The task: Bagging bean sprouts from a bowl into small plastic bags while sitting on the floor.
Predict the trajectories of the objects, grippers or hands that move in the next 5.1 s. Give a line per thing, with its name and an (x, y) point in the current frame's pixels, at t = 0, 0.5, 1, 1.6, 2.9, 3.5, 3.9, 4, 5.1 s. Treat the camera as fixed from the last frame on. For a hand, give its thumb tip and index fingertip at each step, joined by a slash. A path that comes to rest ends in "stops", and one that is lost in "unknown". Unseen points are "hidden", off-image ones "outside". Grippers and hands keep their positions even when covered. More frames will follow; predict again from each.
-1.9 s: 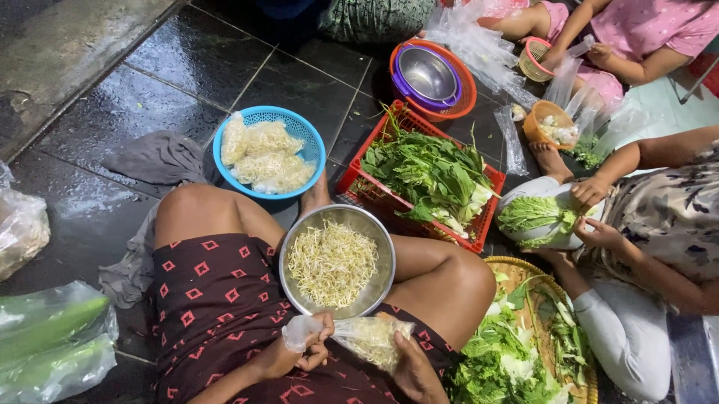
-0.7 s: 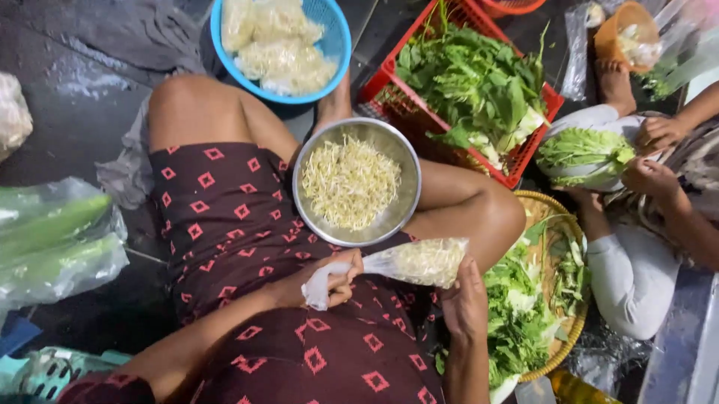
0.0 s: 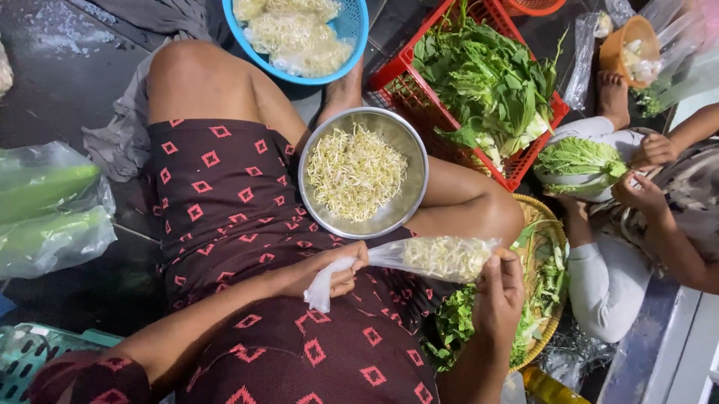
clear plastic bean sprout bag: (427, 258) (454, 257) (437, 249) (432, 214) (417, 206) (410, 193) (432, 186) (425, 188) (524, 134)
left hand: (356, 268)/(355, 271) (332, 247)/(336, 235) (320, 232)/(328, 218) (324, 227)/(337, 202) (334, 257)/(351, 217) (328, 253)/(344, 218) (331, 249)/(346, 216) (333, 250)/(348, 216) (329, 250)/(350, 225)
right hand: (493, 262)/(492, 254) (528, 268)/(532, 262) (518, 281)/(523, 277) (500, 243)/(508, 240) (500, 208)/(522, 217) (487, 188)/(497, 184) (514, 180)/(532, 178) (497, 179)/(510, 173) (641, 111)/(668, 91)

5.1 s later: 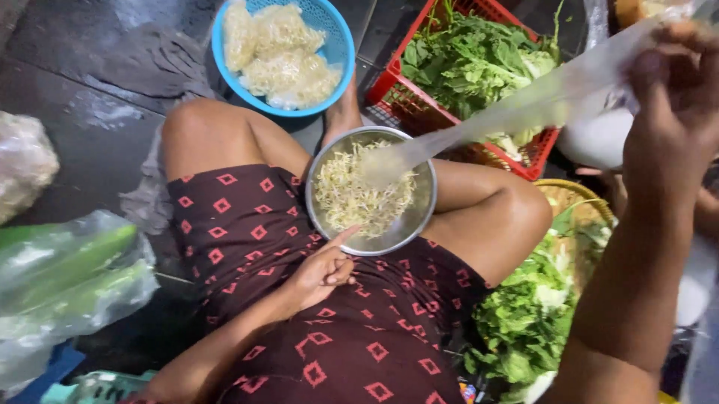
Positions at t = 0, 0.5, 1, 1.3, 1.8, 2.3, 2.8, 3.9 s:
clear plastic bean sprout bag: (522, 107) (548, 58) (569, 17) (454, 25) stops
clear plastic bean sprout bag: (307, 89) (307, 89) (307, 89) (307, 89) (307, 89) (307, 89) (307, 89) (305, 113)
left hand: (340, 257)/(359, 229) (335, 260)/(356, 239) (338, 257)/(360, 248) (344, 265)/(368, 264) (345, 265)/(356, 274) (344, 266)/(348, 272) (339, 271)/(345, 274) (342, 273)/(359, 273)

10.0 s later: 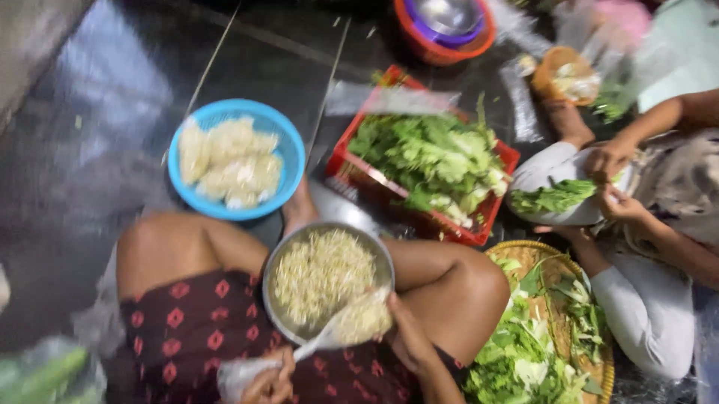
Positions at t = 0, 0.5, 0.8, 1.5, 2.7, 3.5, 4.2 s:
clear plastic bean sprout bag: (343, 328) (374, 329) (398, 337) (378, 302) (291, 308) (339, 291) (392, 269)
right hand: (391, 297)/(367, 292) (429, 306)/(419, 286) (457, 317)/(446, 295) (416, 320)/(422, 312) (312, 310)/(315, 305) (384, 281)/(383, 279) (479, 260)/(469, 262)

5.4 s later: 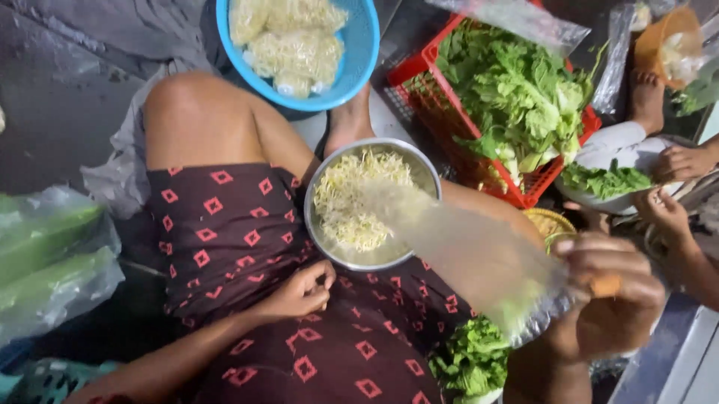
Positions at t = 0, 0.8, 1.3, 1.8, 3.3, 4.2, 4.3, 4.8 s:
clear plastic bean sprout bag: (472, 252) (502, 265) (522, 190) hidden hidden (621, 32) stops
clear plastic bean sprout bag: (293, 55) (293, 55) (293, 55) (293, 55) (284, 67) (348, 273) (345, 286) (353, 285)
left hand: (325, 295)/(328, 289) (324, 295)/(328, 288) (323, 295)/(325, 287) (322, 288)/(323, 281) (325, 277)/(324, 270) (331, 273)/(328, 262) (336, 278)/(329, 266) (342, 286)/(339, 271)
right hand: (556, 264)/(576, 261) (616, 281)/(636, 277) (648, 143)/(668, 126) outside (261, 88)/(251, 53) (384, 249)/(362, 225) (375, 265)/(351, 241) (379, 269)/(379, 236)

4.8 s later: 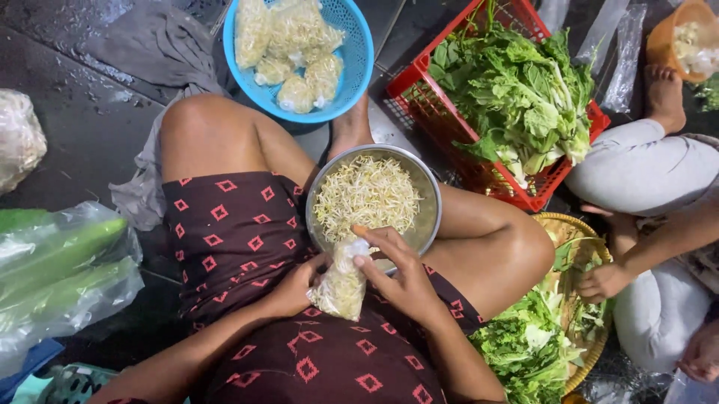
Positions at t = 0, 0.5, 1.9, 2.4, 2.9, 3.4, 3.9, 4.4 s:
clear plastic bean sprout bag: (342, 283) (353, 252) hidden (346, 290) (383, 287) (405, 267) (429, 279) (454, 285)
left hand: (336, 286)/(333, 272) (327, 286)/(330, 253) unknown
right hand: (357, 262)/(356, 231) (337, 291)/(326, 281) unknown

